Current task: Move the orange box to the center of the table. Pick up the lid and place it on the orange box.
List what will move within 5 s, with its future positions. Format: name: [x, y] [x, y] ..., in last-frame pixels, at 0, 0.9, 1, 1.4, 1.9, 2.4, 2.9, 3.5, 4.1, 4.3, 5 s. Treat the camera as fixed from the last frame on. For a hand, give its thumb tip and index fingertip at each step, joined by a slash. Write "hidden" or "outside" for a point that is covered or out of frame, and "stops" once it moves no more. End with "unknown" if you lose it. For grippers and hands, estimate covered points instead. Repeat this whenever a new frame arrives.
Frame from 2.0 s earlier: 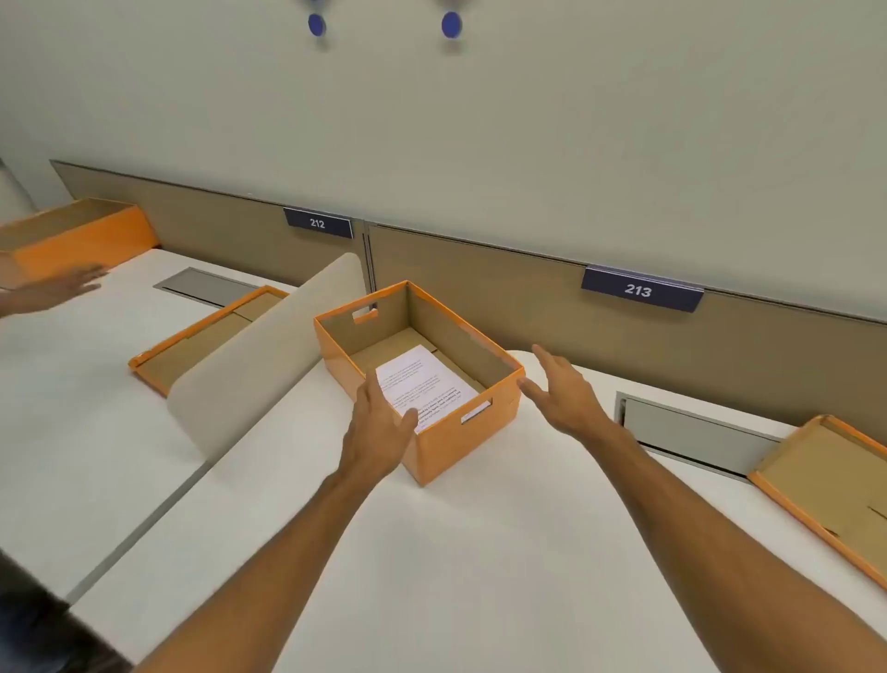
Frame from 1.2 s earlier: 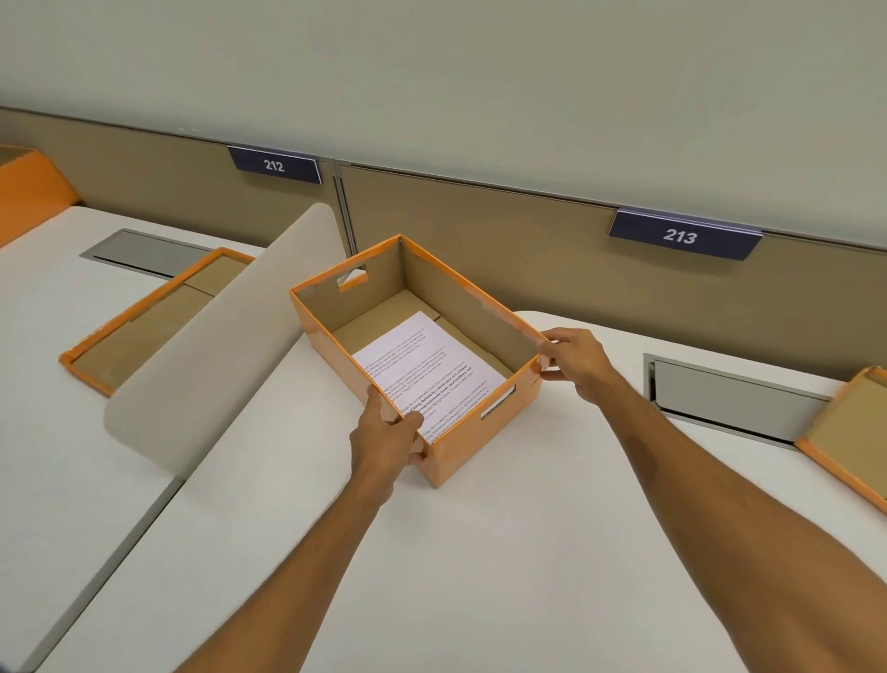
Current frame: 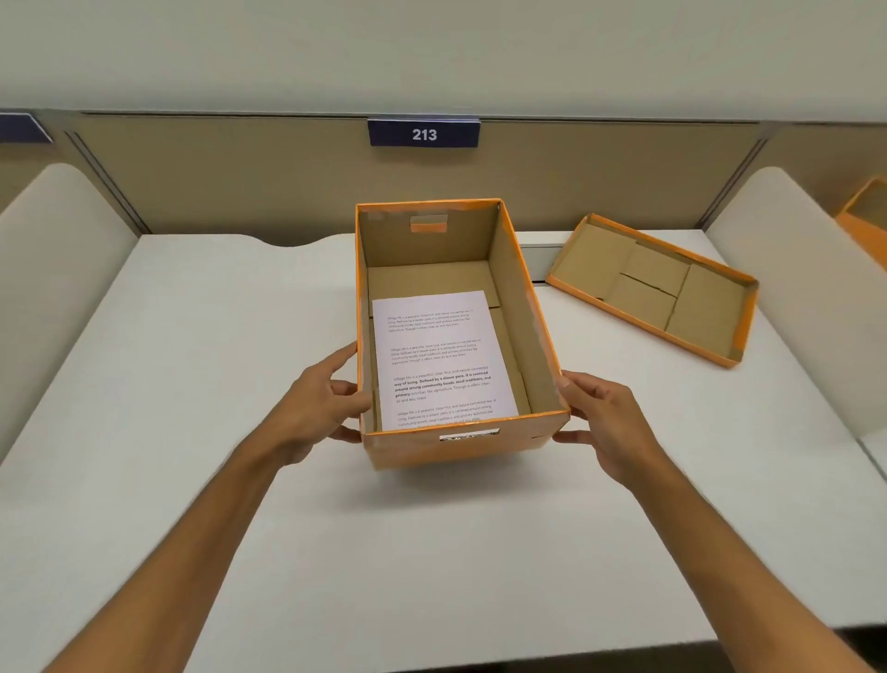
orange cardboard box: [450, 337] [489, 429] [487, 432] [484, 430] [467, 417] stops
orange box lid: [653, 289] [653, 289] [653, 289] [653, 289] [653, 289] [653, 289] [653, 289] [661, 282] [671, 254] [662, 212] [684, 163]
left hand: [373, 398]/[364, 339] [419, 514]/[404, 441] [414, 515]/[404, 447] [412, 513]/[404, 470] [419, 504]/[399, 464] [605, 438]/[625, 423] [711, 355]/[711, 346] [682, 339]/[662, 341] [703, 295]/[673, 303] [709, 272]/[676, 282] [632, 246]/[605, 244]
right hand: [562, 379]/[542, 377] [620, 510]/[606, 491] [621, 511]/[606, 491] [619, 513]/[604, 492] [642, 506]/[621, 499] [749, 487]/[737, 474] [764, 376]/[753, 368] [705, 349]/[696, 344] [735, 297]/[728, 299] [761, 267]/[761, 260] [867, 226]/[853, 220]

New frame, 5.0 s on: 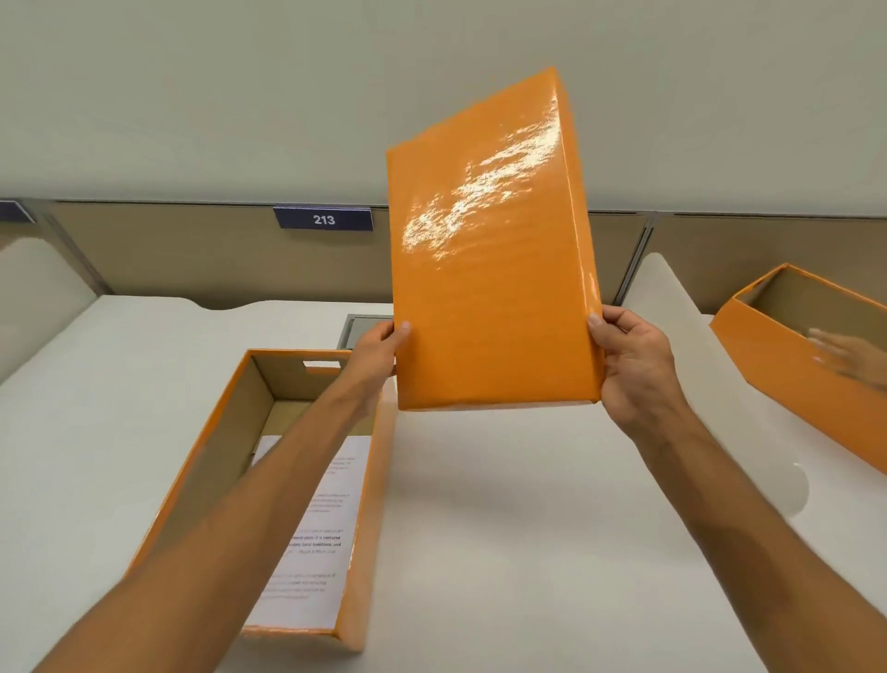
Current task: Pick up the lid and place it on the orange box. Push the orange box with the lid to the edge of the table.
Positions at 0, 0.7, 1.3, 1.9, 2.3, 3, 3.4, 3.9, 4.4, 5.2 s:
orange cardboard box: [284, 500] [284, 500] [284, 500] [284, 500] [284, 500] [284, 500] [284, 500] [284, 500] [269, 643] [208, 573]
orange box lid: [492, 250] [313, 373] [287, 465] [292, 468] [292, 467] [315, 470] [320, 480] [318, 479] [296, 477] [226, 423]
left hand: [407, 323]/[406, 320] [173, 434]/[172, 415] [144, 519]/[151, 500] [158, 527]/[162, 506] [164, 520]/[158, 475] [207, 415]/[209, 402] [224, 386]/[223, 380] [222, 385]/[221, 381] [195, 477]/[196, 441] [106, 433]/[100, 402]
right hand: [592, 314]/[585, 307] [361, 432]/[394, 409] [325, 524]/[359, 508] [330, 535]/[364, 519] [329, 528]/[375, 491] [372, 394]/[390, 381] [379, 379]/[394, 377] [375, 378]/[394, 376] [348, 468]/[365, 452] [257, 422]/[297, 390]

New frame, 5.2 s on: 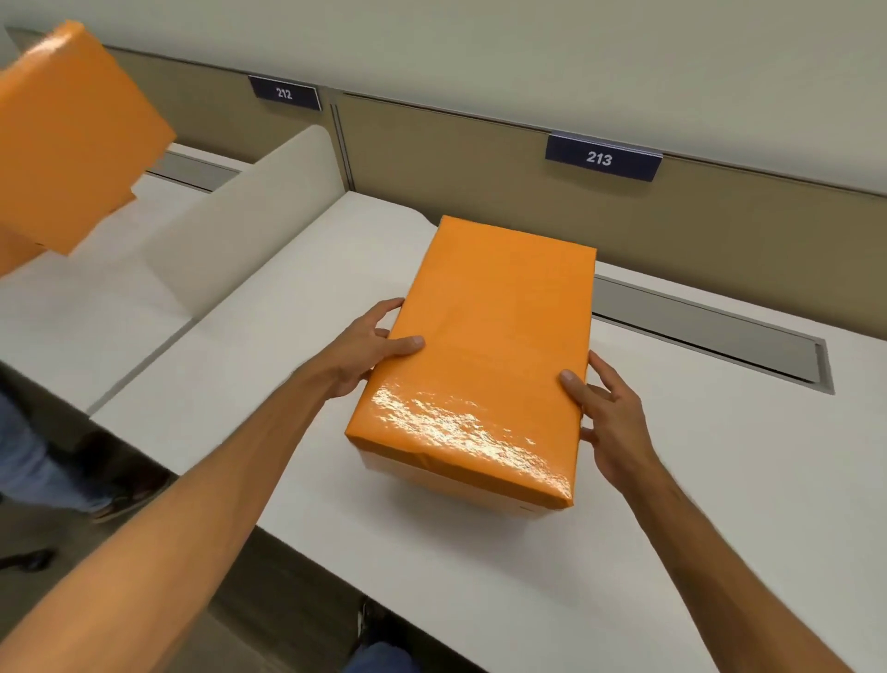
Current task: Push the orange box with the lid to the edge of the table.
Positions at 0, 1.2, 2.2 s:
orange cardboard box: [455, 486] [292, 297] [286, 282]
orange box lid: [488, 354] [330, 220] [323, 208]
left hand: [424, 337]/[405, 302] [286, 204]/[287, 191] [284, 196]/[277, 181]
right hand: [565, 374]/[584, 349] [366, 224]/[397, 223] [365, 208]/[395, 222]

